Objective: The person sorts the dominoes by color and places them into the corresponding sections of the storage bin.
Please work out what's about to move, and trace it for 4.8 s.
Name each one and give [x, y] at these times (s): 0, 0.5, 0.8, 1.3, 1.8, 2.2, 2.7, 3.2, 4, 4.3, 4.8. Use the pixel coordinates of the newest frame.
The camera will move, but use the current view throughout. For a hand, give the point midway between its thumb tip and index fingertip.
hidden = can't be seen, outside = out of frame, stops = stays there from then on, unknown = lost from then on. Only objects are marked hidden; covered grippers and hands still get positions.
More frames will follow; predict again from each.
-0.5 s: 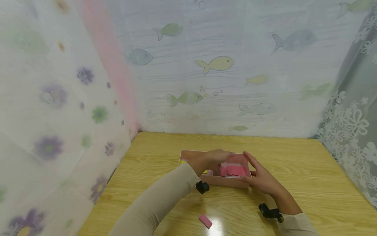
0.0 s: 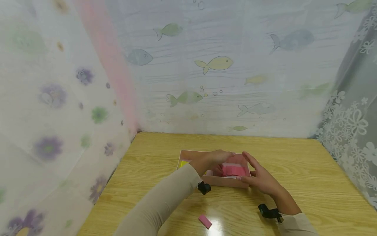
pink domino: [205, 222] [205, 222] [205, 222] [205, 222] [205, 222] [205, 222] [205, 222] [202, 216] [202, 209] [203, 208] [203, 204]
left hand: [230, 157] [230, 157] [231, 157] [227, 155] [224, 168] [217, 184] [207, 211] [201, 217] [201, 211] [202, 210] [201, 204]

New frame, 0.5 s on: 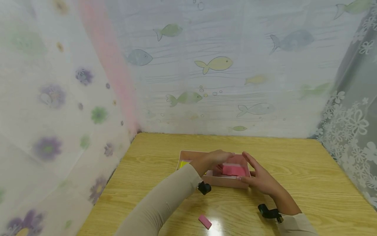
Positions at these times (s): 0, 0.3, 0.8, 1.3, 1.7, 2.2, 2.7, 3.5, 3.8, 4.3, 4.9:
pink domino: [205, 222] [205, 222] [205, 222] [205, 222] [205, 222] [205, 222] [202, 216] [202, 209] [203, 208] [203, 204] [207, 192]
left hand: [230, 157] [231, 157] [227, 155] [224, 168] [217, 185] [207, 211] [201, 217] [201, 211] [202, 210] [201, 204] [205, 192]

